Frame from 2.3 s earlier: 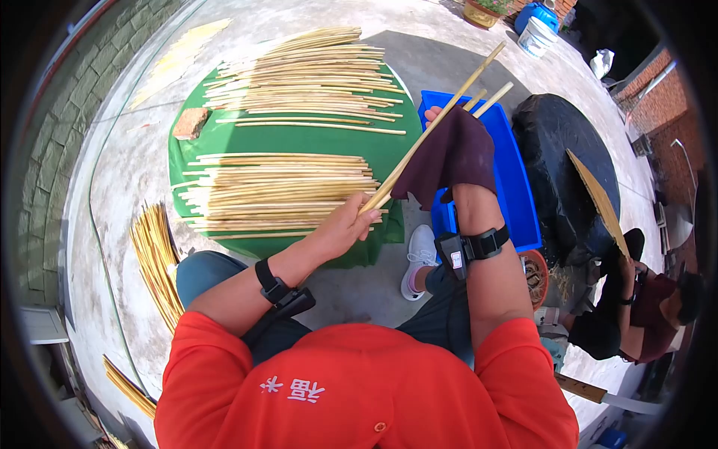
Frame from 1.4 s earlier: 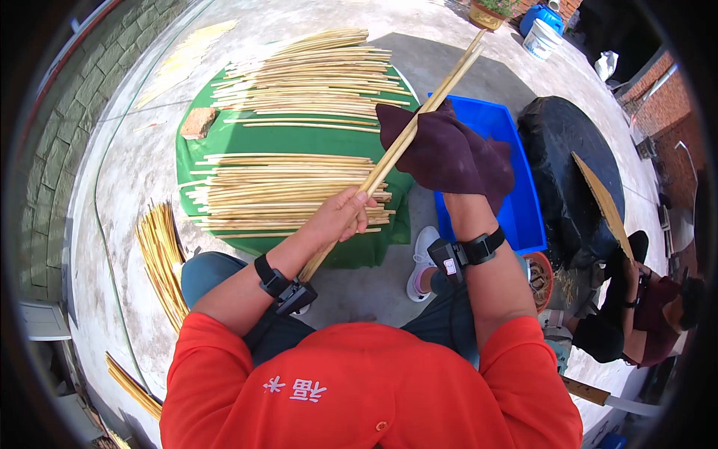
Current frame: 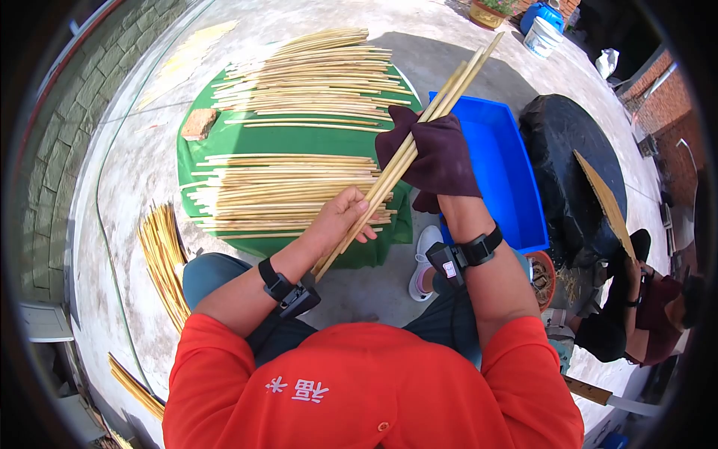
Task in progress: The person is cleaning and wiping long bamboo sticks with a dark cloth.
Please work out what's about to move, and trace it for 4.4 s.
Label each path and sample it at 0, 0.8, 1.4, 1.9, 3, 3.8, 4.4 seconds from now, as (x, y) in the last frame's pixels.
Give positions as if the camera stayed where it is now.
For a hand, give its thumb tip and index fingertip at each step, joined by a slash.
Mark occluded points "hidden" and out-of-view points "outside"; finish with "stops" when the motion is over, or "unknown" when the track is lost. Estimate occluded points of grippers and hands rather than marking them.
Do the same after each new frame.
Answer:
dark purple cloth: (432, 155) (402, 176) (492, 131) (514, 118) (414, 168) (541, 139) (494, 139)
bunch of bamboo sticks: (402, 159) (386, 153) (413, 187) (372, 164) (402, 161) (389, 158) (312, 163)
left hand: (365, 198)/(369, 204) (369, 185)/(374, 198) (367, 223)/(365, 236) (338, 196)/(342, 202) (390, 198)/(381, 206) (336, 215)/(329, 222) (285, 191)/(278, 182)
right hand: (409, 140)/(414, 139) (375, 181)/(371, 167) (491, 105)/(490, 104) (493, 102)/(498, 94) (393, 155)/(398, 145) (531, 122)/(535, 125) (475, 111)/(482, 112)

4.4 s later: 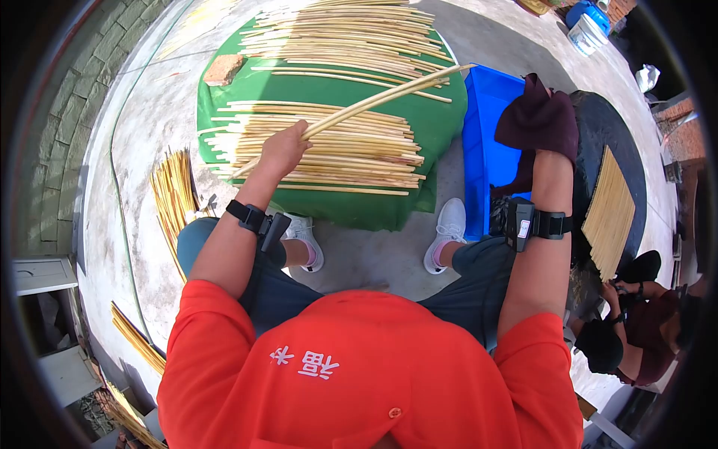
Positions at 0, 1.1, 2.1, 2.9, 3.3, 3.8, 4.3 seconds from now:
dark purple cloth: (538, 121) (525, 125) (526, 124) (524, 127) (525, 124) (513, 128) (493, 110)
bunch of bamboo sticks: (342, 114) (310, 122) (318, 123) hidden hidden hidden hidden
bunch of bamboo sticks: (348, 75) (348, 75) (348, 75) (348, 75) (362, 78) (357, 74) (344, 13)
left hand: (311, 141)/(303, 131) (260, 134)/(265, 122) (277, 125)/(288, 118) (324, 98)/(335, 78) (346, 82)/(354, 72) (351, 74)/(355, 71) outside
right hand: (524, 88)/(530, 91) (507, 91)/(513, 95) (504, 88)/(505, 88) (509, 93)/(512, 97) (509, 108)/(506, 95) (499, 106)/(500, 93) (473, 90)/(484, 90)

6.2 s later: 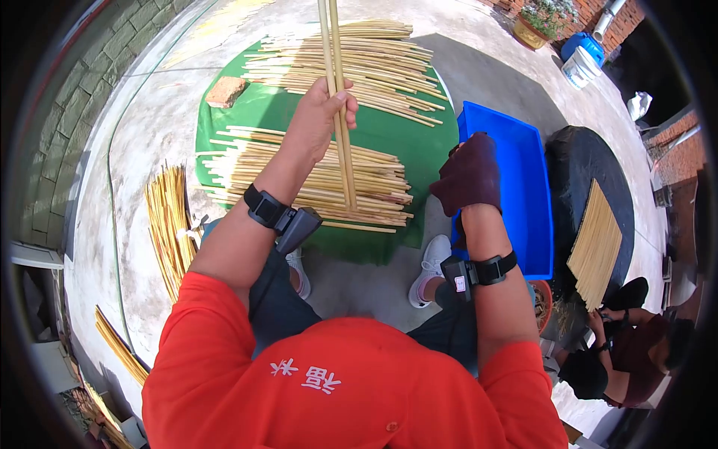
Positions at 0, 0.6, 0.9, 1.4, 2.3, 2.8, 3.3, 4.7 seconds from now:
dark purple cloth: (469, 175) (465, 165) (528, 159) (459, 175) (447, 173) (463, 170) (524, 156) (557, 154)
bunch of bamboo sticks: (337, 95) (445, 170) (454, 194) (442, 157) (441, 154) (444, 156) (436, 168) (382, 124)
left hand: (336, 82)/(343, 77) (423, 195)/(428, 196) (411, 226)/(414, 228) (399, 188)/(404, 183) (396, 175)/(395, 183) (402, 179)/(391, 187) (396, 194)/(379, 184) (351, 152)/(331, 153)
right hand: (450, 177)/(454, 168) (452, 140)/(455, 142) (544, 120)/(531, 124) (432, 154)/(438, 150) (432, 155)/(430, 142) (451, 148)/(449, 145) (528, 131)/(529, 138) (557, 130)/(552, 116)

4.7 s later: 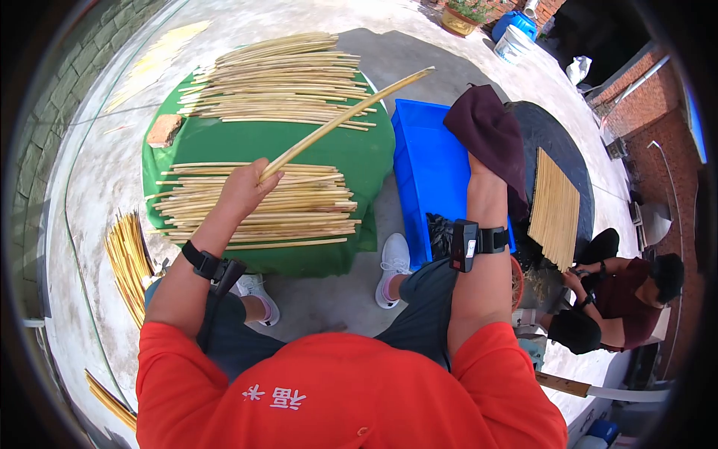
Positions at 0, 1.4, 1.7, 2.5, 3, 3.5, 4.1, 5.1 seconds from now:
dark purple cloth: (489, 132) (374, 146) (368, 153) (372, 168) (387, 162) (434, 152) (386, 164) (340, 192)
bunch of bamboo sticks: (309, 139) (289, 113) (292, 122) (353, 146) (373, 133) (381, 164) (367, 134) (247, 143)
left hand: (284, 172)/(266, 176) (314, 133)/(309, 136) (316, 144)/(311, 146) (352, 176)/(352, 200) (345, 184)/(342, 184) (335, 205)/(334, 204) (340, 197)/(341, 204) (257, 119)/(271, 138)
right hand: (485, 109)/(478, 97) (402, 123)/(389, 110) (397, 128)/(381, 118) (356, 144)/(343, 128) (357, 152)/(353, 145) (424, 107)/(426, 106) (373, 121)/(361, 122) (313, 206)/(318, 201)

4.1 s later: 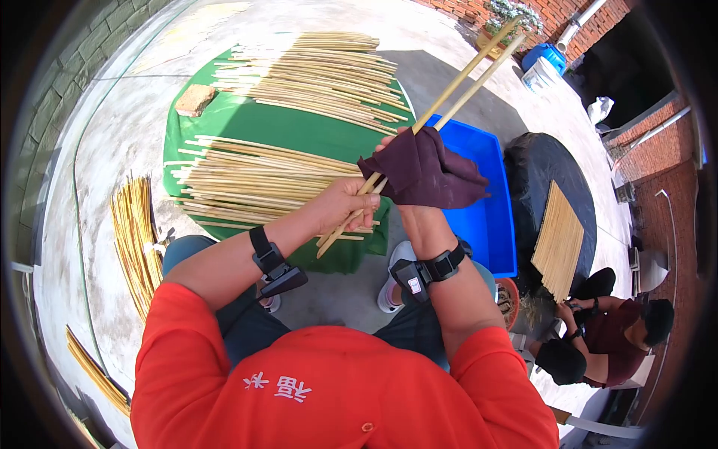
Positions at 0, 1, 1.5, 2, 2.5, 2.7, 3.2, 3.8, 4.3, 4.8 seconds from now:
dark purple cloth: (426, 171) (379, 189) (420, 187) (459, 185) (479, 169) (469, 178) (472, 178) (465, 173) (474, 171) (467, 170)
bunch of bamboo sticks: (413, 140) (300, 125) (269, 132) (266, 171) (278, 184) (282, 184) (288, 185) hidden hidden hidden
single bamboo stick: (245, 227) (245, 227) (245, 227) (245, 227) (245, 227) (245, 227) (245, 227) (245, 227) (245, 227) (290, 216)
left hand: (377, 194)/(375, 201) (320, 103)/(327, 125) (197, 84)/(218, 97) (243, 142)/(256, 155) (249, 160)/(257, 173) (259, 164)/(267, 178) (265, 172)/(272, 181) (283, 212)/(278, 213) (258, 239)/(262, 189) (263, 218)/(273, 179)
right hand: (422, 129)/(409, 127) (349, 199)/(356, 194) (398, 203)/(395, 183) (448, 159)/(448, 154) (462, 146)/(464, 139) (460, 147)/(460, 142) (464, 143)/(464, 143) (461, 137)/(462, 133) stops

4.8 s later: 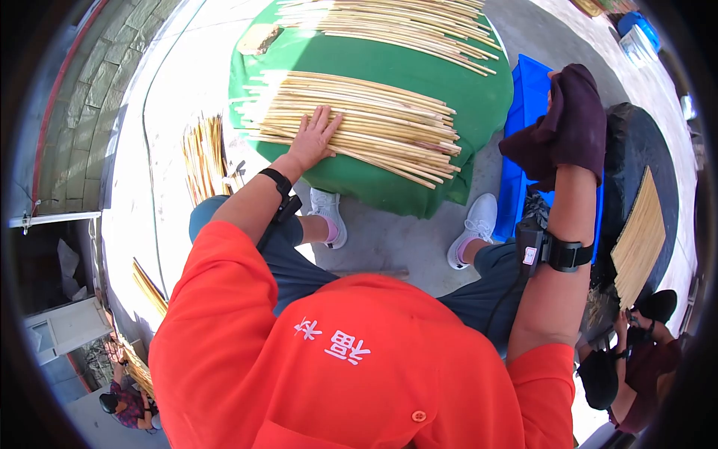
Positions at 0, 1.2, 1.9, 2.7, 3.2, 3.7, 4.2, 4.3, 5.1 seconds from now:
dark purple cloth: (563, 126) (567, 129) (565, 129) (573, 130) (550, 113) (531, 106) (545, 125) (551, 116) (540, 78)
bunch of bamboo sticks: hidden hidden hidden (404, 41) (406, 43) (400, 46) outside outside (547, 62)
single bamboo stick: (348, 154) (354, 136) (355, 141) hidden hidden hidden hidden hidden hidden
left hand: (331, 153)/(341, 112) (348, 145)/(346, 105) (345, 138)/(341, 103) (370, 64)/(370, 47) (381, 45)/(389, 35) (387, 41)/(389, 38) outside outside (471, 76)/(469, 55)
right hand: (556, 77)/(559, 74) (562, 80)/(559, 87) (553, 81)/(556, 82) (559, 80)/(562, 81) (528, 107)/(518, 78) (513, 107)/(499, 76) (532, 106)/(532, 91) (531, 91)/(535, 80) (529, 52)/(530, 54)

